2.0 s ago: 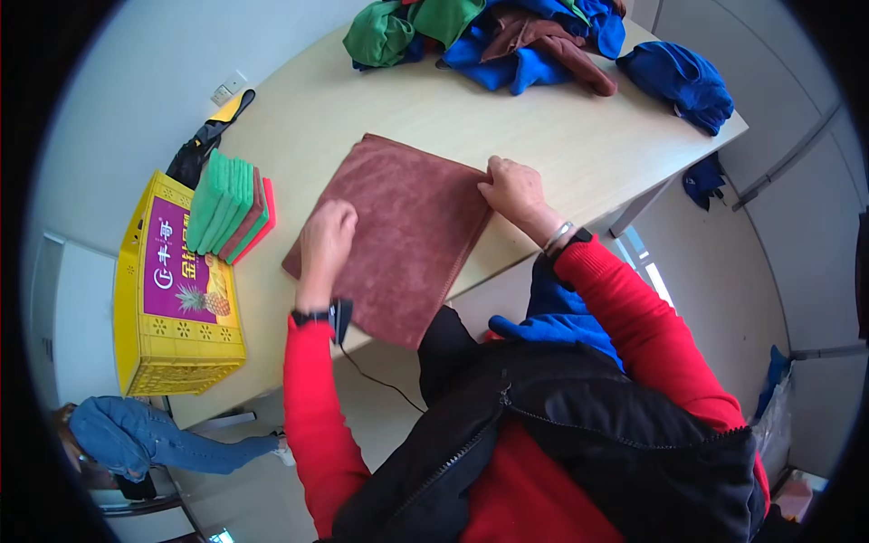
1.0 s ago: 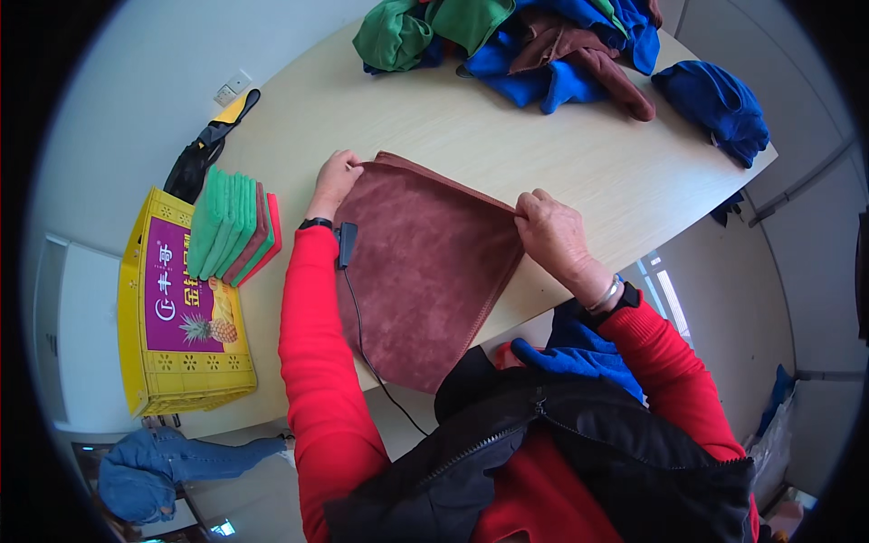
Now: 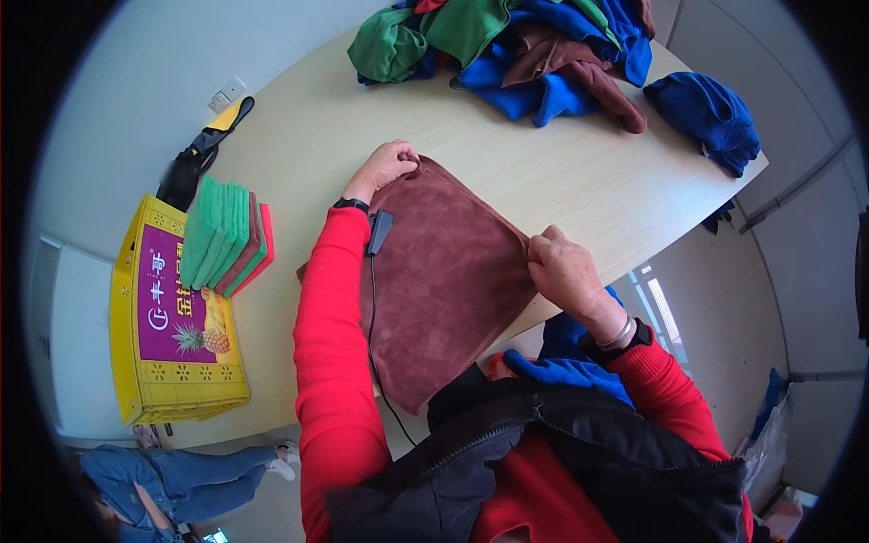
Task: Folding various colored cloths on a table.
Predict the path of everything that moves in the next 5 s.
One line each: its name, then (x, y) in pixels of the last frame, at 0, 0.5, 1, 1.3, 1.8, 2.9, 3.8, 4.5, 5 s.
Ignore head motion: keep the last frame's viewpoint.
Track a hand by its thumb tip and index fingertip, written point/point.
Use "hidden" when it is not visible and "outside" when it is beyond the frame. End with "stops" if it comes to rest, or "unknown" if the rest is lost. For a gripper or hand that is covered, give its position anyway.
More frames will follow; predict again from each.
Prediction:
brown cloth: (434, 271) (426, 266) (408, 279) (392, 265) (401, 375) (425, 306) (427, 272) (420, 269) (423, 263)
left hand: (416, 165)/(417, 162) (374, 138)/(378, 135) (278, 150)/(281, 140) (183, 175)/(185, 160) (127, 276)/(127, 249) (265, 256)/(272, 249) (338, 266)/(329, 253) (396, 347)/(369, 320) (400, 334)/(380, 301)
right hand: (536, 259)/(535, 257) (540, 265)/(542, 261) (548, 242)/(552, 240) (590, 165)/(595, 161) (632, 52)/(610, 54) (492, 128)/(477, 126) (457, 237)/(449, 221) (508, 289)/(519, 242) (463, 281)/(456, 235)

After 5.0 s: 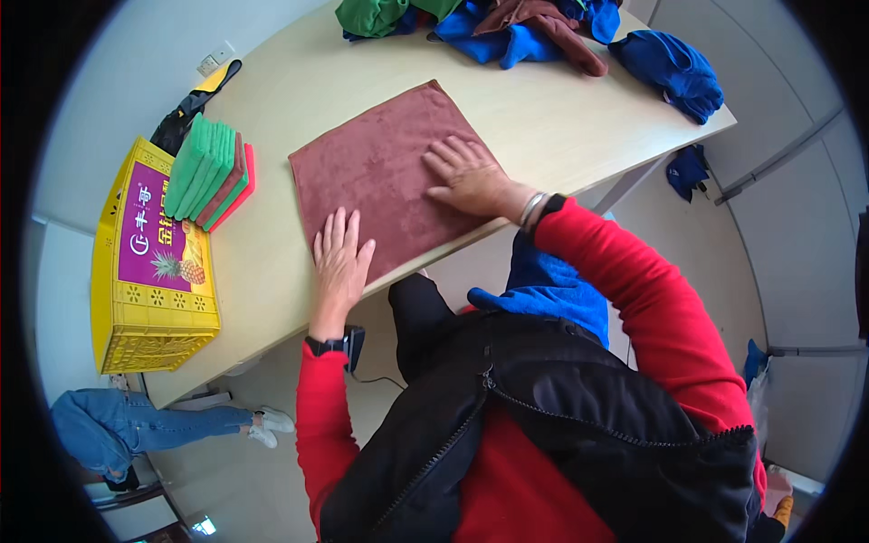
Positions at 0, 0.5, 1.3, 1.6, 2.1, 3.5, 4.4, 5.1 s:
brown cloth: (394, 179) (393, 188) (393, 178) (388, 187) (388, 183) (394, 188) (374, 203) (381, 205)
left hand: (369, 243)/(351, 213) (347, 209)/(332, 182) (387, 275)/(377, 251) (355, 283)/(354, 271) (291, 208)/(285, 197) (365, 258)/(344, 226) (343, 232)/(322, 206) (363, 316)/(358, 279)
right hand: (430, 194)/(424, 153) (410, 161)/(403, 129) (424, 131)/(416, 107) (413, 111)/(413, 98) (480, 157)/(486, 154) (443, 219)/(442, 177) (431, 169)/(428, 135) (474, 242)/(477, 192)

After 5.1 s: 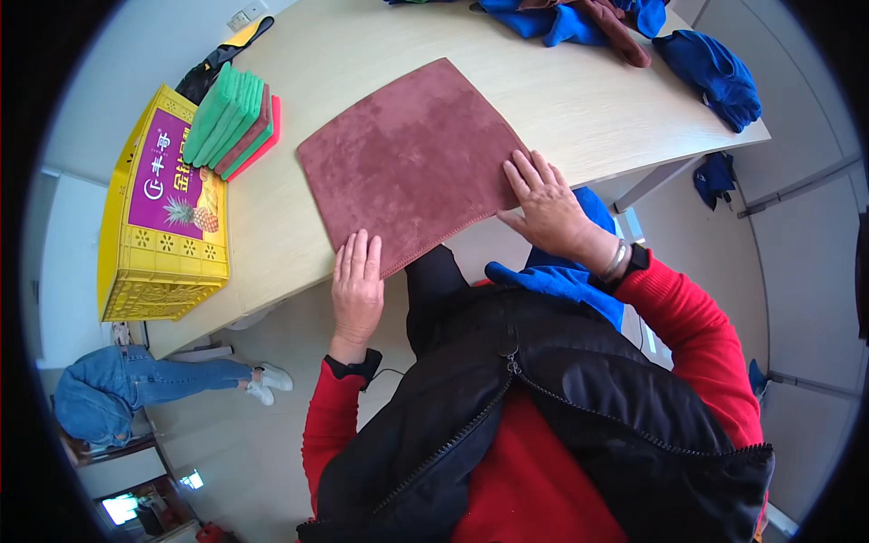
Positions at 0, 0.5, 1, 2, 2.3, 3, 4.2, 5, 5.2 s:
brown cloth: (410, 163) (415, 169) (410, 174) (391, 160) (399, 166) (403, 173) (414, 172) stops
left hand: (379, 275)/(378, 236) (332, 268)/(342, 241) (327, 271)/(328, 254) (306, 204)/(308, 215) (317, 212)/(312, 225) (320, 219)/(307, 217) (365, 200)/(339, 182) (406, 193)/(387, 166) (412, 200)/(396, 173)
right hand: (503, 210)/(511, 161) (529, 205)/(506, 170) (523, 181)/(502, 160) (473, 110)/(479, 113) (483, 118)/(493, 119) (493, 131)/(502, 125) (466, 158)/(460, 126) (437, 167)/(426, 138) (433, 185)/(425, 157)

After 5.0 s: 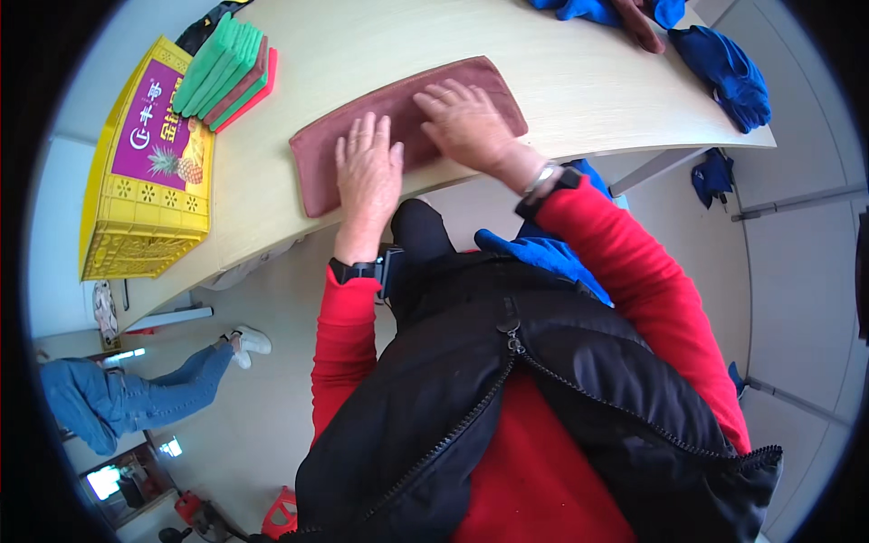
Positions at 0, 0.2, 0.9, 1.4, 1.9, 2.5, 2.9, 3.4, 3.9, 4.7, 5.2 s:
brown cloth: (407, 125) (407, 125) (407, 125) (407, 125) (407, 125) (399, 127) (397, 129) (388, 118) (453, 100) (442, 106) (442, 106)
left hand: (395, 148)/(378, 119) (401, 155)/(387, 127) (391, 142)/(381, 113) (357, 152)/(336, 128) (334, 160)/(312, 137) (316, 158)/(297, 168) (306, 154)/(308, 151) (305, 96)/(314, 89) (466, 63)/(459, 67) (424, 111)/(413, 85) (438, 126)/(417, 87)
right hand: (430, 122)/(422, 92) (424, 141)/(418, 112) (416, 142)/(411, 105) (460, 109)/(470, 76) (460, 103)/(469, 68) (456, 84)/(465, 57) (383, 118)/(388, 84) (379, 125)/(380, 91) (425, 196)/(415, 168) (435, 195)/(421, 160) (416, 104)/(416, 80)

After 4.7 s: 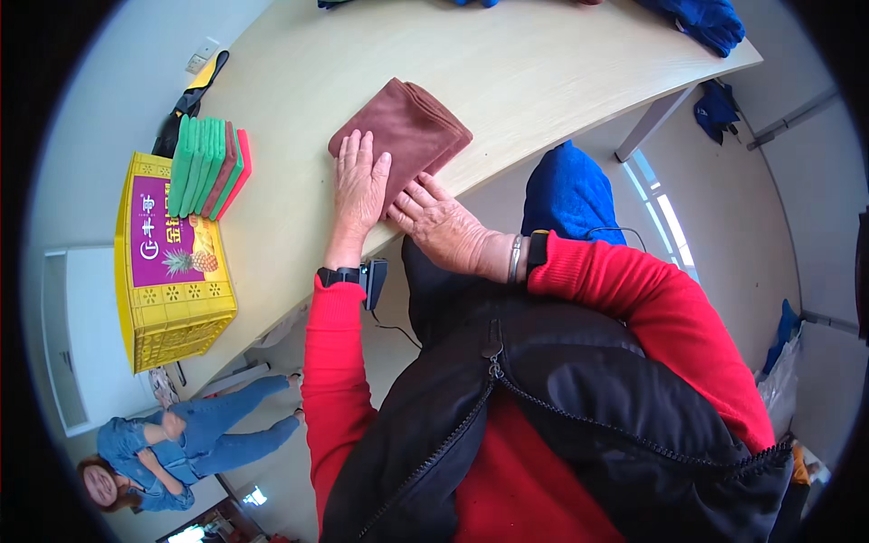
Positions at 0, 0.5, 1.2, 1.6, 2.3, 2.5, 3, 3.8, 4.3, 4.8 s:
brown cloth: (401, 143) (401, 143) (401, 143) (401, 143) (401, 143) (401, 143) (401, 143) (372, 204) (351, 270) (127, 166)
left hand: (383, 156)/(366, 132) (402, 165)/(371, 132) (382, 153)/(354, 132) (388, 159)/(360, 134) (385, 169)/(362, 146) (382, 162)/(358, 139) (394, 163)/(366, 141) (356, 266)/(353, 259) (328, 288)/(335, 267) (115, 179)/(123, 165)
right hand: (415, 234)/(392, 204) (369, 154)/(365, 129) (380, 135)/(374, 106) (391, 132)/(382, 106) (401, 145)/(392, 115) (414, 124)/(410, 96) (386, 145)/(372, 119) (371, 182)/(358, 146) (384, 218)/(364, 184) (447, 171)/(432, 139)

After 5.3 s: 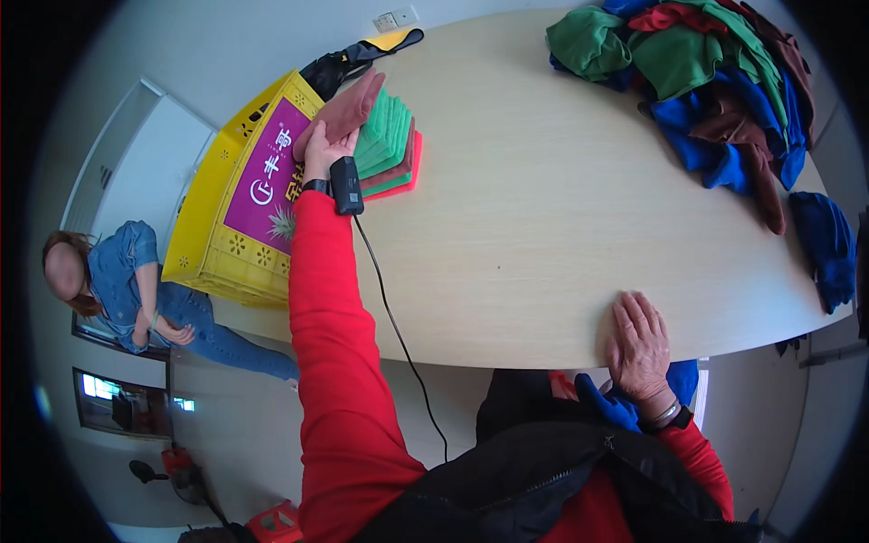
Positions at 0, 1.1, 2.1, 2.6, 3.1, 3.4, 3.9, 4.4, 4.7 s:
brown cloth: (764, 187) (764, 187) (551, 255) (542, 268) (488, 284) (503, 287) (489, 269) (538, 221) (593, 218)
brown cloth: (726, 126) (726, 126) (726, 126) (785, 239) (807, 312) stops
blue cloth: (706, 155) (706, 155) (706, 155) (706, 155) (706, 155) (685, 205) (749, 255) stops
left hand: (317, 121)/(337, 115) (439, 234)/(439, 220) (568, 301)/(559, 270) (448, 279)/(452, 270) (405, 272)/(415, 263) (395, 296)/(403, 289) (417, 263)/(457, 262) (484, 239)/(513, 234) (482, 315)/(483, 287)

